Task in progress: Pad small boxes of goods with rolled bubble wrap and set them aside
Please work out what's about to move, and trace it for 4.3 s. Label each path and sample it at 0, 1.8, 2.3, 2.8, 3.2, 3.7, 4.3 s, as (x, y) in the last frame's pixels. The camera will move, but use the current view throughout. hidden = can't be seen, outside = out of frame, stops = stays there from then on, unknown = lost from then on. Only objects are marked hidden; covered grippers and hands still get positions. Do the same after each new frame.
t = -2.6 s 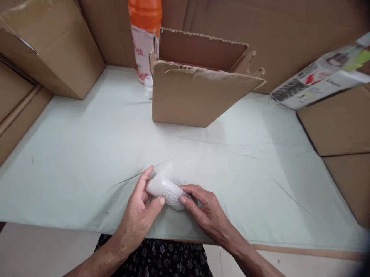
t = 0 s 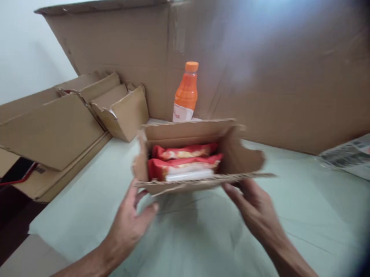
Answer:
small cardboard box with red snack packets: (191, 160) hidden hidden hidden (109, 151) stops
small cardboard box with red and orange-white snack packets: hidden hidden outside (291, 248) (290, 232) (249, 172) (252, 173)

